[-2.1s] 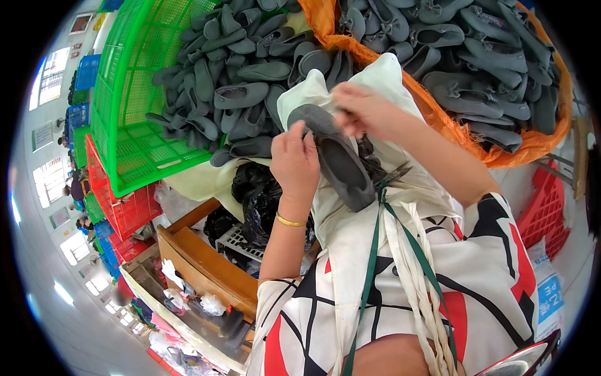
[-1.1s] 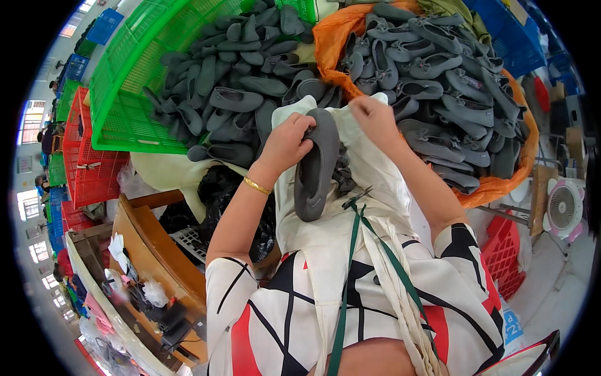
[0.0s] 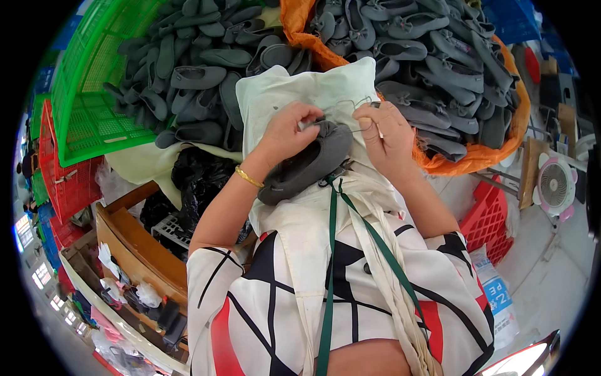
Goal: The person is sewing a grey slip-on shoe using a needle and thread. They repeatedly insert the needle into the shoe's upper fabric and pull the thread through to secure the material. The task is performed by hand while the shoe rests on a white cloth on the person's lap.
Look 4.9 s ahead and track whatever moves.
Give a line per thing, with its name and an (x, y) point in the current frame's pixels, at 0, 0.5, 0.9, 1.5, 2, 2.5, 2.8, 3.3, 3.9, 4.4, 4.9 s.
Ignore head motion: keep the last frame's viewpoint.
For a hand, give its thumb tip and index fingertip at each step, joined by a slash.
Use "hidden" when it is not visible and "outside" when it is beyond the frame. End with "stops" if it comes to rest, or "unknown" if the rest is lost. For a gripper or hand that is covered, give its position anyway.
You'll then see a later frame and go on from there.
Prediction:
grey slip-on shoe: (308, 164) (314, 165) (311, 168) (310, 168) (310, 157) (314, 161) (315, 162) (319, 159) (318, 164) (315, 165) (321, 159)
sewing needle with thread: (355, 131) (416, 123) (324, 140) (319, 130) (466, 151) (467, 154) (497, 173) (347, 143) (324, 140) (315, 139) (490, 127)
left hand: (316, 131)/(321, 123) (321, 147)/(314, 150) (319, 145)/(315, 148) (309, 142)/(307, 146) (299, 141)/(298, 145) (318, 141)/(302, 143) (320, 139)/(312, 124) (323, 143)/(318, 149) (317, 148)/(316, 152) (316, 144)/(316, 146) (321, 145)/(320, 143)
right hand: (357, 121)/(358, 118) (414, 131)/(415, 124) (336, 140)/(335, 137) (327, 127)/(326, 128) (478, 156)/(477, 155) (482, 154)/(480, 154) (508, 169)/(507, 168) (350, 151)/(353, 145) (336, 145)/(335, 141) (325, 137)/(324, 135) (504, 131)/(501, 132)

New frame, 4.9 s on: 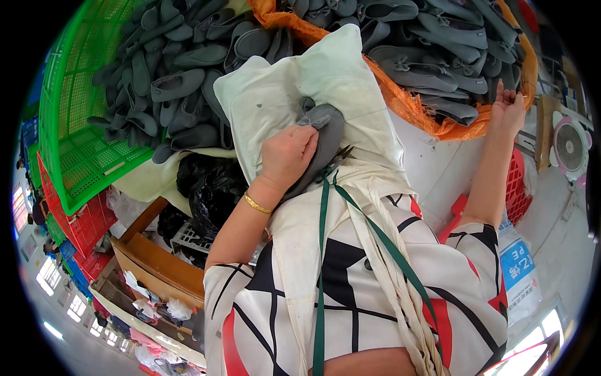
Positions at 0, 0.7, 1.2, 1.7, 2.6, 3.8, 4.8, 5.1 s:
grey slip-on shoe: (317, 152) (310, 156) (304, 156) (305, 154) (308, 154) (306, 156) (316, 145) (316, 139)
sewing needle with thread: (501, 86) (545, 84) (381, 86) hidden hidden hidden (346, 129) (407, 69)
thread snips on green ribbon: (342, 155) (342, 155) (342, 155) (333, 161) (353, 120) (314, 120) (322, 167) (322, 167)
left hand: (315, 137)/(313, 135) (310, 121)/(307, 124) (304, 119)/(302, 120) (301, 119)/(302, 121) (304, 116)/(304, 117) (303, 117)/(304, 119) (313, 145)/(309, 142) (317, 149)/(312, 144)
right hand: (516, 91)/(513, 92) (560, 88)/(557, 91) (393, 95)/(387, 88) (327, 155)/(351, 153) (344, 128)/(348, 122) (320, 129)/(336, 121) (351, 132)/(354, 130) (410, 71)/(405, 69)

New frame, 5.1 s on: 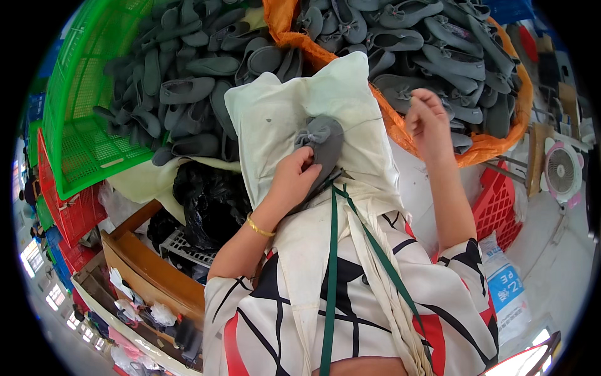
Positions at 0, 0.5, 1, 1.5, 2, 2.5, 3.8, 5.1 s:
grey slip-on shoe: (319, 158) (290, 145) (324, 90) hidden hidden hidden hidden hidden
grey fabric bow with red bead: hidden hidden hidden hidden (307, 155) (298, 156) (309, 179) (313, 187)
sewing needle with thread: (410, 98) (335, 125) (356, 111) (374, 100) (310, 140) (316, 136) (314, 170) (317, 179)
left hand: (320, 167)/(315, 163) (311, 160)/(312, 154) (291, 136)/(291, 129) (309, 132)/(315, 125) (307, 152)/(313, 148) (305, 161)/(305, 150) (305, 180)/(305, 168) (312, 190)/(310, 181)
right hand: (413, 100)/(408, 98) (331, 135)/(339, 136) (389, 82)/(381, 89) (381, 100)/(373, 102) (320, 145)/(320, 135) (324, 143)/(323, 136) (327, 174)/(317, 172) (323, 181)/(321, 184)

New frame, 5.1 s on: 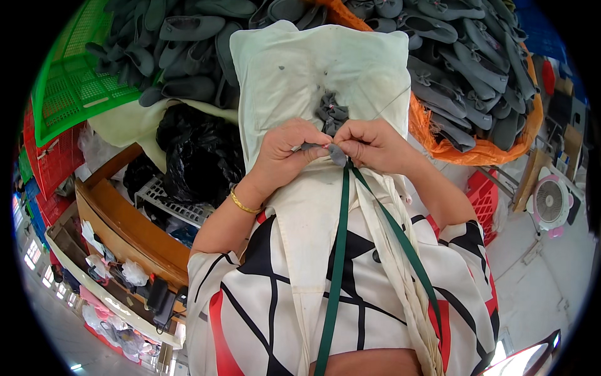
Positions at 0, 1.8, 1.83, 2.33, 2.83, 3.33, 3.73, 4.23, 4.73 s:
grey slip-on shoe: hidden (312, 13) (312, 13) (312, 13) (312, 18) outside outside (319, 46) (280, 102)
grey fabric bow with red bead: (327, 150) (314, 93) (315, 91) (332, 71) (354, 58) (363, 50) (383, 31) (373, 50) (304, 71)
sewing needle with thread: (332, 142) (456, 90) (437, 84) (348, 69) hidden hidden hidden hidden (315, 73)
left hand: (325, 153)/(327, 143) (317, 95)/(315, 88) (321, 94)/(319, 88) (330, 76)/(331, 66) (313, 33)/(313, 27) (340, 9)/(328, 8) outside (329, 68)/(329, 64) (279, 107)/(284, 106)
right hand: (339, 145)/(336, 148) (477, 97)/(478, 95) (454, 92)/(454, 88) (345, 82)/(349, 66) (363, 66)/(365, 54) (369, 59)/(373, 49) (382, 40)/(381, 30) (368, 57)/(380, 43) (316, 84)/(316, 79)

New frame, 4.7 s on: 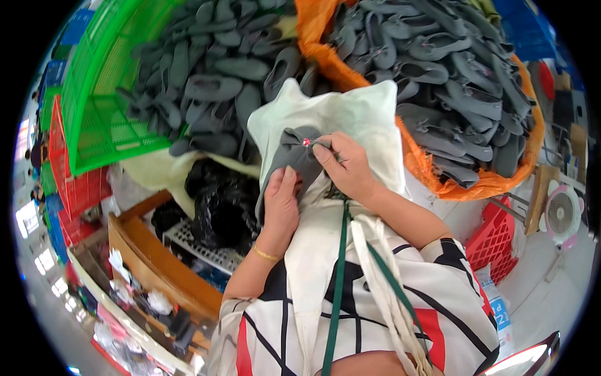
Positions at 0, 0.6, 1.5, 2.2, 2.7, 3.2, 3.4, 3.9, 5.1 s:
grey slip-on shoe: (289, 169) (294, 165) (294, 168) (293, 170) (290, 172) (302, 154) (335, 156) (338, 160) (335, 155)
grey fabric bow with red bead: (306, 143) (299, 165) (300, 168) (300, 166) (297, 164) (307, 153) (339, 164) (328, 178) (327, 177)
sewing needle with thread: (315, 144) (315, 159) (314, 161) (317, 143) (311, 137) (523, 121) (500, 131) (492, 151) (335, 179)
left hand: (290, 172)/(294, 171) (301, 156)/(299, 153) (303, 159)/(301, 156) (311, 164)/(312, 156) (306, 159)/(313, 155) (320, 150)/(317, 158) (343, 169)/(333, 165) (333, 189)/(332, 180) (320, 174)/(326, 177)
right hand: (316, 153)/(317, 148) (321, 164)/(321, 163) (321, 165)/(320, 164) (320, 150)/(320, 144) (314, 142)/(315, 147) (535, 116)/(532, 119) (511, 123)/(509, 123) (501, 143)/(499, 144) (347, 184)/(342, 180)

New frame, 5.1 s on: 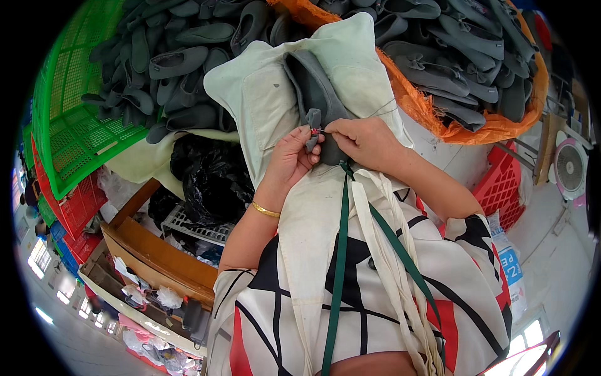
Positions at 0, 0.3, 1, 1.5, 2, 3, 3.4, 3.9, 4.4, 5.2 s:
grey slip-on shoe: (319, 103) (319, 103) (314, 103) (314, 103) (312, 103) (304, 109) stops
grey fabric bow with red bead: (314, 131) (314, 131) (328, 132) (328, 131) (328, 127) (307, 142) (305, 150) (317, 161) stops
sewing needle with thread: (323, 132) (323, 130) (335, 132) (332, 129) (327, 124) (314, 138) (307, 157) (495, 82) (536, 103) (320, 147)
left hand: (304, 129)/(313, 131) (305, 128)/(315, 129) (325, 135)/(326, 129) (322, 134)/(325, 128) (326, 134)/(327, 129) (315, 145)/(312, 136) (312, 150)/(311, 141) (311, 166)/(310, 156) (311, 164)/(310, 155) (308, 165)/(313, 158)
right hand: (338, 136)/(332, 132) (338, 135)/(331, 130) (335, 135)/(337, 139) (330, 134)/(336, 127) (327, 125)/(332, 119) (324, 136)/(325, 133) (310, 157)/(316, 155) (519, 70)/(516, 80) (551, 110)/(546, 113) (334, 150)/(327, 145)

